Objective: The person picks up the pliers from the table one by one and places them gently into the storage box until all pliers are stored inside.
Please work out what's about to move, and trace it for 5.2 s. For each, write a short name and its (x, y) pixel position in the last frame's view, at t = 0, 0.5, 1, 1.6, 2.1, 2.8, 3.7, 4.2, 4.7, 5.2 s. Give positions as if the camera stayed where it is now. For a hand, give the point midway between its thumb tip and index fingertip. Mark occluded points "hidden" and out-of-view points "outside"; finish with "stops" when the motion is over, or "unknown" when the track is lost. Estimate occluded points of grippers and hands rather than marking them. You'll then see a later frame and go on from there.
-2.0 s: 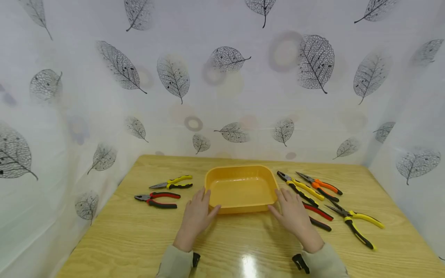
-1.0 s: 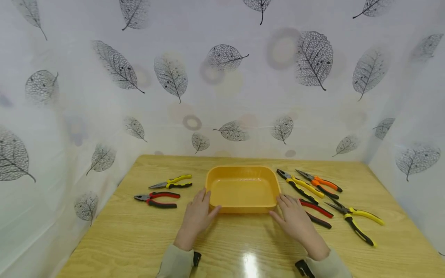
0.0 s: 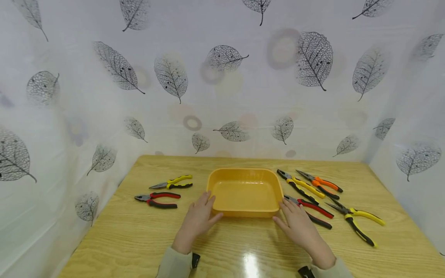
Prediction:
right hand: (276, 211) (280, 207) (288, 205) (293, 208) (301, 210) (307, 213) stops

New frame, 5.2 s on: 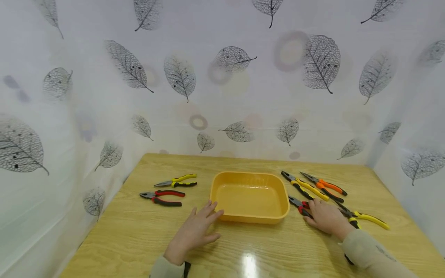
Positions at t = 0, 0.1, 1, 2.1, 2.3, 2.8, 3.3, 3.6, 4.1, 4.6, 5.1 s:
red and black combination pliers: (309, 210) (309, 210) (313, 200) (292, 194) (289, 193) (278, 191) (265, 192) (259, 196) (253, 201) (253, 201) (250, 206)
right hand: (309, 215) (310, 216) (316, 207) (294, 199) (291, 198) (280, 197) (268, 197) (261, 200) (255, 204) (253, 205) (250, 208)

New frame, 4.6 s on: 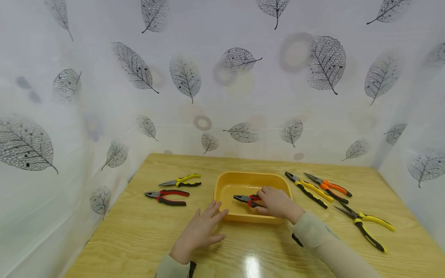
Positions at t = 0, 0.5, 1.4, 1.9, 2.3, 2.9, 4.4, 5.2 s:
right hand: (258, 205) (254, 209) (254, 210) (253, 210) (254, 210) (254, 203) (277, 196) (290, 186)

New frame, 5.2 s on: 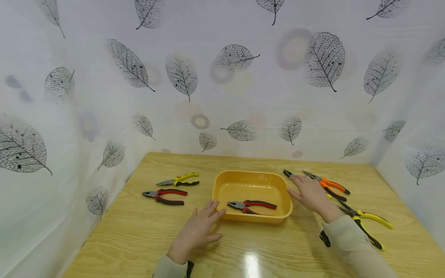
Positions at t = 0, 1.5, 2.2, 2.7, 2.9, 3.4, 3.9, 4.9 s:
yellow and black combination pliers: (299, 181) (302, 184) (302, 185) (302, 188) (302, 188) (302, 190) (302, 189) (306, 186)
right hand: (289, 185) (300, 182) (301, 187) (302, 191) (302, 192) (302, 193) (302, 194) (308, 189)

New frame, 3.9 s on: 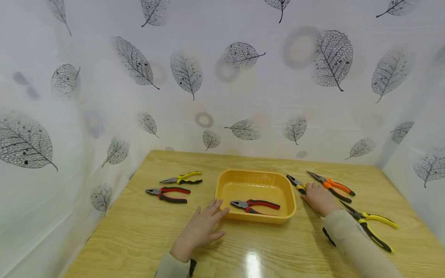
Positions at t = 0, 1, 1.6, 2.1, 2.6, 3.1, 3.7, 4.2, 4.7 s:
yellow and black combination pliers: (307, 190) (311, 187) (309, 178) (295, 177) (279, 178) (269, 182) (265, 188) (262, 190) (259, 191)
right hand: (306, 194) (312, 189) (310, 181) (296, 181) (280, 182) (269, 185) (262, 191) (260, 192) (257, 194)

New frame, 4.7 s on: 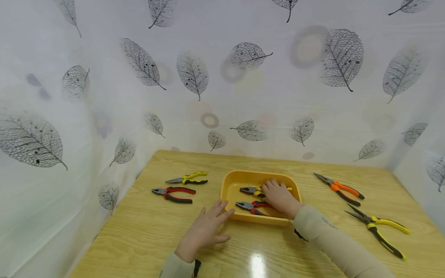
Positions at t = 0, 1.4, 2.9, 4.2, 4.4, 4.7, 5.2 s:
right hand: (262, 195) (261, 196) (258, 188) (276, 187) (281, 188) (286, 188) (294, 189)

